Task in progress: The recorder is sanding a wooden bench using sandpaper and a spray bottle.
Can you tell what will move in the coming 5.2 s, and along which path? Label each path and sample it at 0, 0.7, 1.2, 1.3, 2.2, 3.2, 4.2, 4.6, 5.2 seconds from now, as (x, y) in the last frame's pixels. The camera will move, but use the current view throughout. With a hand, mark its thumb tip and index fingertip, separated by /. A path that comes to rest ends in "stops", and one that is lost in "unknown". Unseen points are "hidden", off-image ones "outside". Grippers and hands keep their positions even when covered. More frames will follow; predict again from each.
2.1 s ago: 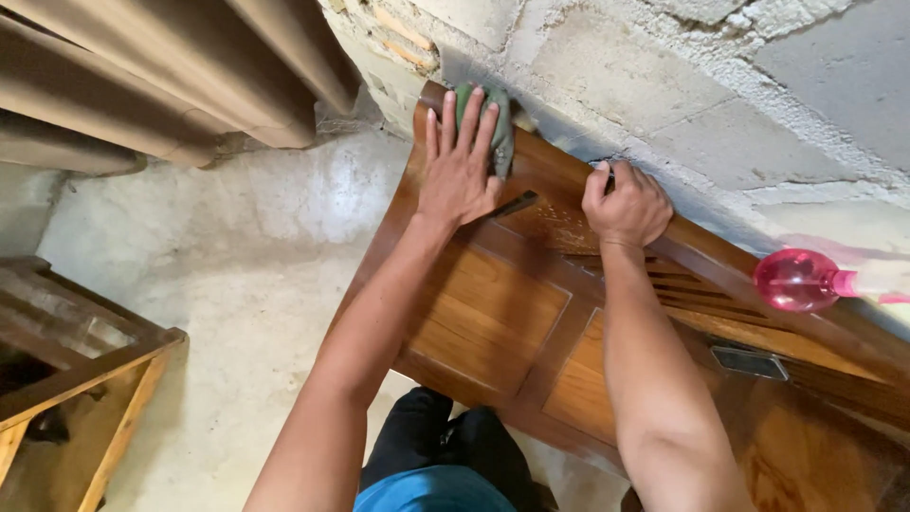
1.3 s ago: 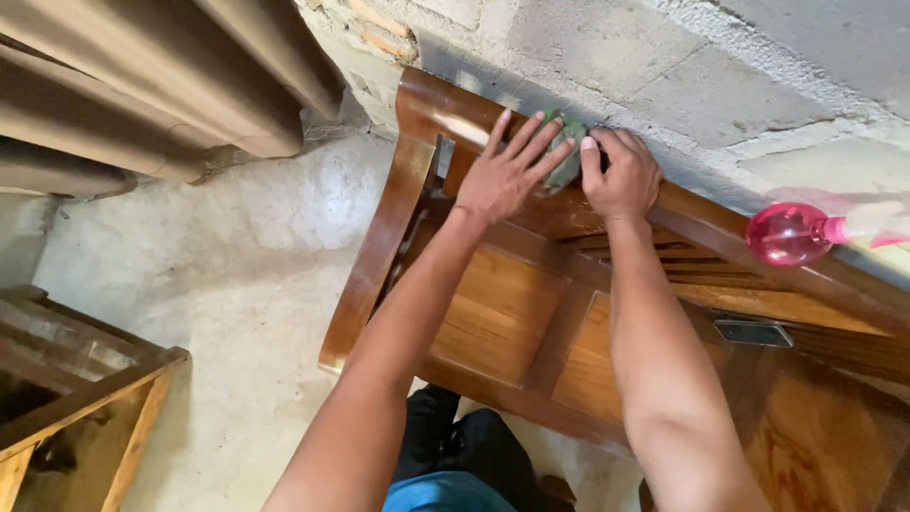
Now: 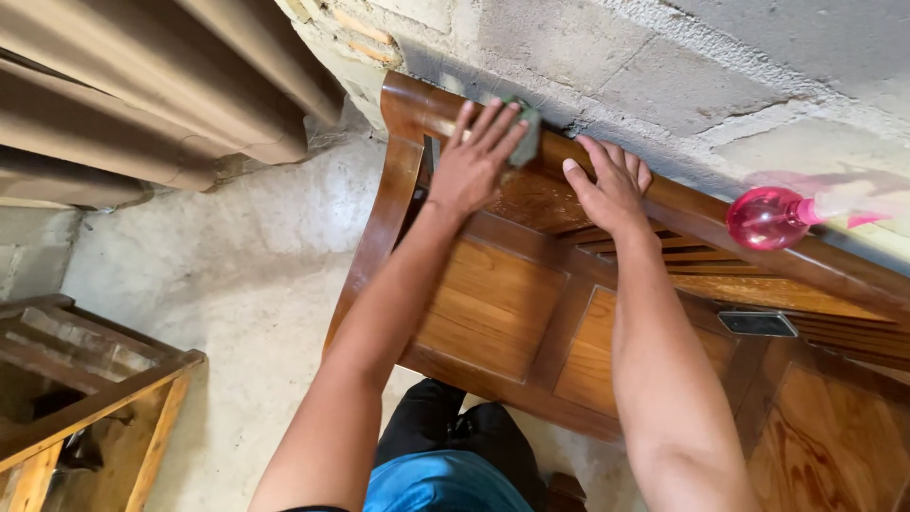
crumpled gray-green cloth: (515, 131) (540, 146) (451, 99) (475, 106) (453, 98) (432, 135) (506, 164) (448, 153) (504, 172)
left hand: (514, 173)/(527, 120) (528, 191)/(555, 137) (449, 128)/(450, 81) (467, 135)/(488, 90) (467, 120)/(468, 83) (443, 159)/(429, 125) (515, 178)/(502, 158) (454, 170)/(440, 146) (513, 190)/(503, 165)

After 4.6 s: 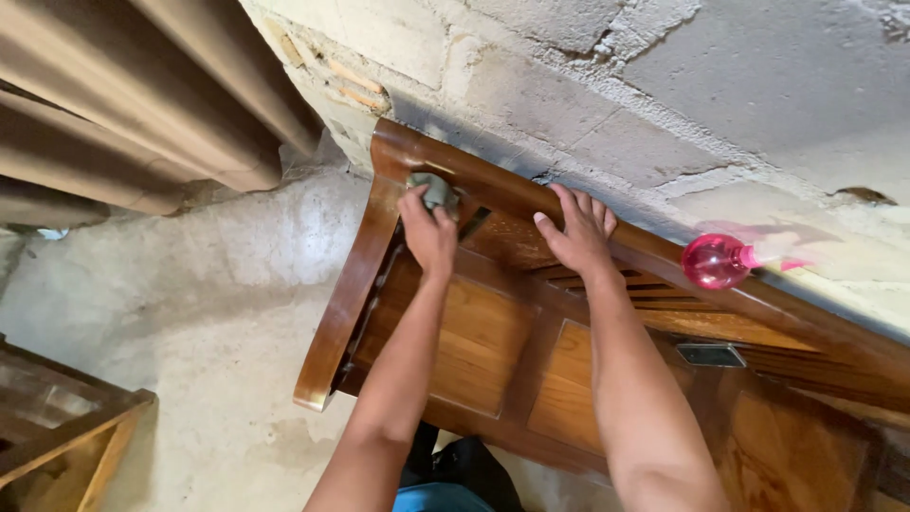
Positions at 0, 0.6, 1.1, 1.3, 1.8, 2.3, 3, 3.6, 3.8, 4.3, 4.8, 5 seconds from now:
crumpled gray-green cloth: (432, 192) (485, 211) (473, 219) (458, 206) (486, 218) (462, 210) (470, 166) (435, 151) (413, 144) (452, 171) (480, 208) (468, 186)
left hand: (438, 208)/(425, 186) (492, 229)/(483, 205) (477, 219)/(467, 215) (461, 203)/(449, 197) (478, 214)/(470, 216) (460, 211)/(447, 207) (485, 204)/(482, 164) (445, 190)/(450, 153) (423, 179)/(426, 144) (475, 196)/(470, 167) (493, 225)/(487, 202) (478, 211)/(475, 181)

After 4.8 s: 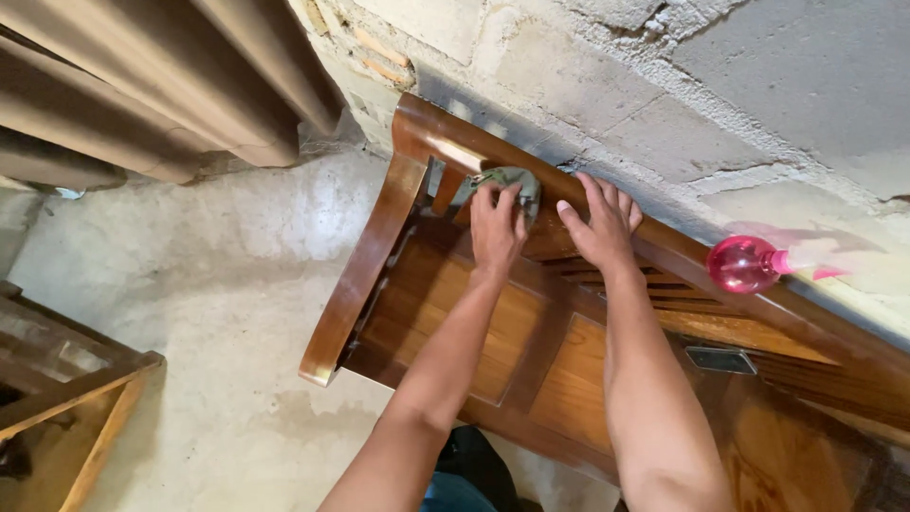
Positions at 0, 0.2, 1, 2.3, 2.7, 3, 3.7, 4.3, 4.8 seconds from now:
crumpled gray-green cloth: (503, 191) (492, 166) (508, 157) (479, 184) (447, 142) (452, 173) (422, 146) (402, 113) (446, 131)
left hand: (515, 210)/(511, 184) (501, 193)/(500, 162) (522, 173)/(520, 146) (491, 198)/(472, 170) (466, 163)/(461, 131) (446, 172)/(430, 159) (418, 139)/(402, 123) (415, 133)/(410, 108) (469, 161)/(475, 146)

